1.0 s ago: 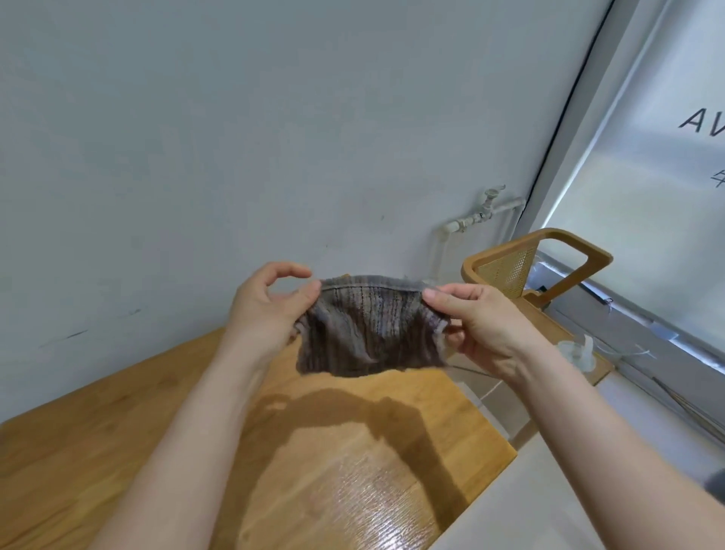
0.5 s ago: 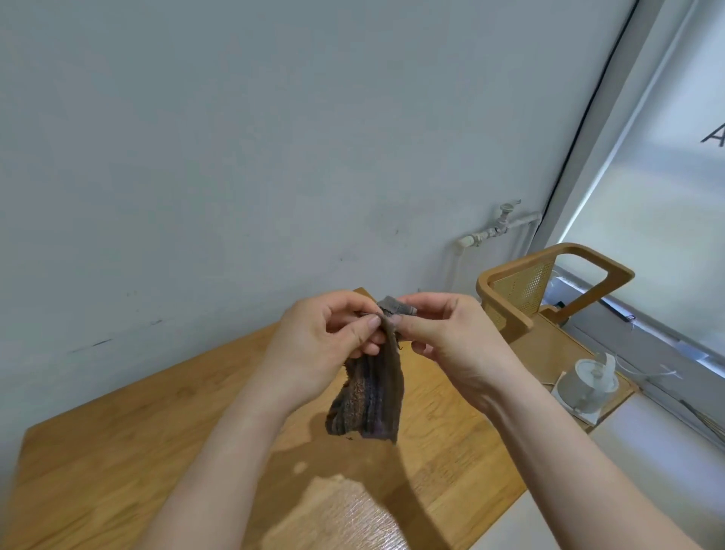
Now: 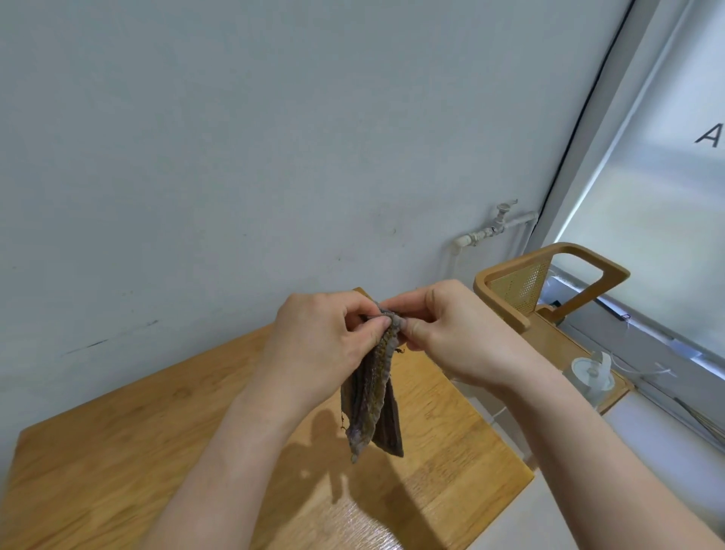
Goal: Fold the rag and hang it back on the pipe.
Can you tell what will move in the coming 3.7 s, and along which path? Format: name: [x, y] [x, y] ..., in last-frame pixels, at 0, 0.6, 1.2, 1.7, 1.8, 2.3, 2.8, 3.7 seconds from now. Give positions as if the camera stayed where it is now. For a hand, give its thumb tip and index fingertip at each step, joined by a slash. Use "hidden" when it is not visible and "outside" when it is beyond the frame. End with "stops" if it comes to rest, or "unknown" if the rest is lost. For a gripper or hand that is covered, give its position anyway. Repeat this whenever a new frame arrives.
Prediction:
striped multicolored rag: [372, 386] [485, 344] [620, 294] [635, 240] [619, 226] [555, 202] [499, 218] [473, 233]
left hand: [388, 319]/[384, 325] [445, 325]/[425, 322] [630, 259]/[640, 247] [625, 239]/[617, 227] [603, 246]/[599, 236] [533, 218]/[521, 223] [484, 220]/[480, 214] [460, 238]/[454, 234]
right hand: [391, 316]/[364, 321] [505, 282]/[491, 289] [640, 295]/[621, 276] [625, 206]/[625, 217] [618, 186]/[623, 197] [572, 164]/[565, 171] [515, 210]/[508, 210] [491, 228]/[483, 222]

